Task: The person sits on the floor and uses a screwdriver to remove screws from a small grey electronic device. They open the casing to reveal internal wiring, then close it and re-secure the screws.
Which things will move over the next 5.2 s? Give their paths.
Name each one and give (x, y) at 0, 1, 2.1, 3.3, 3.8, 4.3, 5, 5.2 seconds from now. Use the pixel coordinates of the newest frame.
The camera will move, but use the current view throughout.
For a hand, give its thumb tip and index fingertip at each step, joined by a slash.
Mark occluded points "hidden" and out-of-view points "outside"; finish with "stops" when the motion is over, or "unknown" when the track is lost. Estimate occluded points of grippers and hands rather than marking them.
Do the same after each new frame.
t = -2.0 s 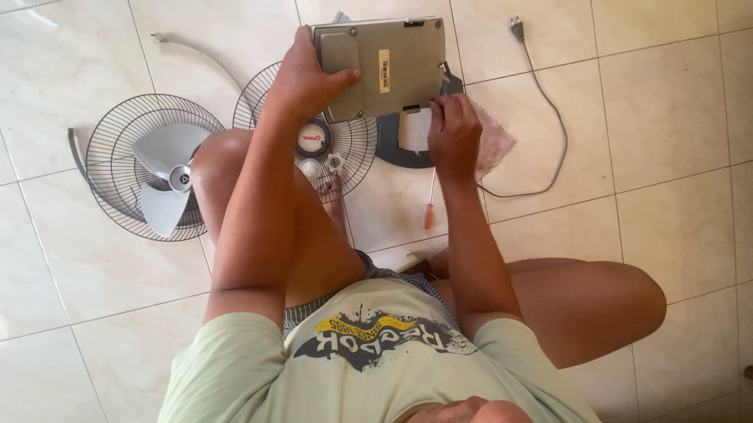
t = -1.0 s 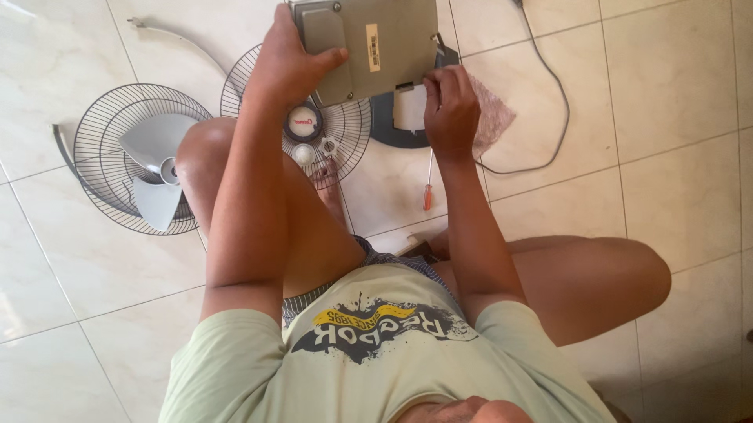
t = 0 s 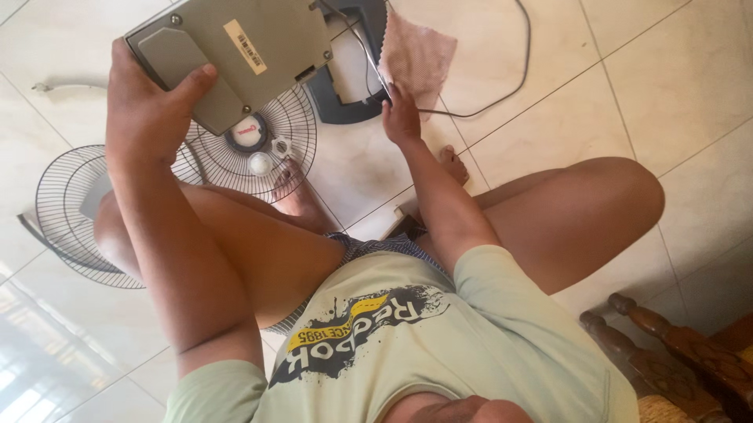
grey electronic device: (235, 53) (243, 50) (241, 59) (226, 32) (270, 55) (259, 50) (239, 40) (235, 36)
long orange-handled screwdriver: (379, 75) (386, 92) (388, 131) stops
small screw: hidden hidden hidden hidden (345, 157) (347, 131) (354, 60) (337, 2)
left hand: (209, 69)/(162, 44) (222, 68)/(177, 39) (218, 77)/(166, 62) (183, 30)/(159, 22) (199, 57)/(189, 63) unknown
right hand: (384, 99)/(390, 80) (411, 100)/(416, 96) outside (371, 31)/(370, 32) (348, 177)/(354, 155) (340, 164)/(345, 163) (353, 66)/(356, 61) (335, 9)/outside

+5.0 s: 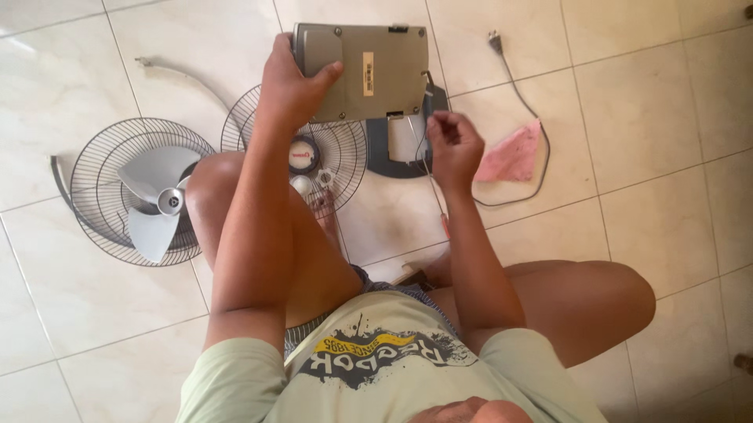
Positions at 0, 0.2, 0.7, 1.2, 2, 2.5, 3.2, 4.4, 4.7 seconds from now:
small screw: (432, 116) (443, 73) (430, 30) (422, 30) hidden hidden hidden hidden hidden
right hand: (430, 120)/(432, 117) (442, 77)/(445, 69) (432, 33)/(434, 25) (427, 34)/(426, 29) (422, 33)/(425, 32) (428, 31)/(425, 27) (415, 36)/(431, 15) (422, 26)/(428, 29) (419, 29)/(432, 26)

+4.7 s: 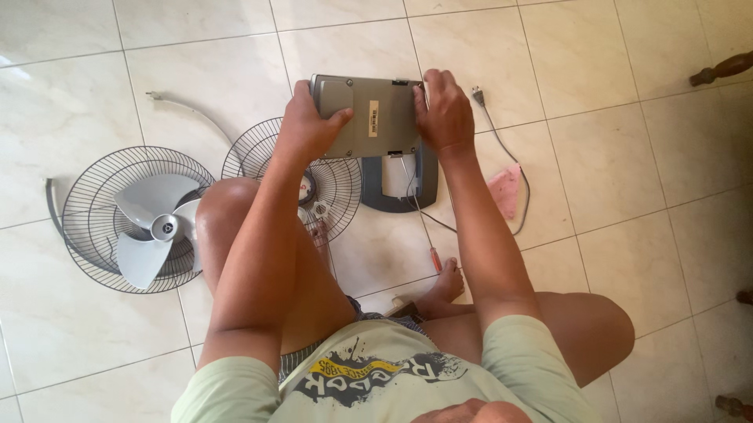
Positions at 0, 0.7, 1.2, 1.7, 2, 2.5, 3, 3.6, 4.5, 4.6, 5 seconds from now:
long orange-handled screwdriver: (421, 217) (421, 217) (421, 217) (421, 217) (421, 217) (421, 217) (421, 217) (421, 217) (412, 225) (417, 228) (480, 249)
right hand: (417, 84)/(428, 83) (428, 88)/(427, 88) (423, 88)/(429, 91) (420, 87)/(429, 91) (417, 83)/(427, 91) (417, 84)/(425, 90) (424, 83)/(430, 92) (414, 250)/(430, 237) (419, 240)/(424, 241) (427, 238)/(430, 240) (483, 246)/(484, 248)

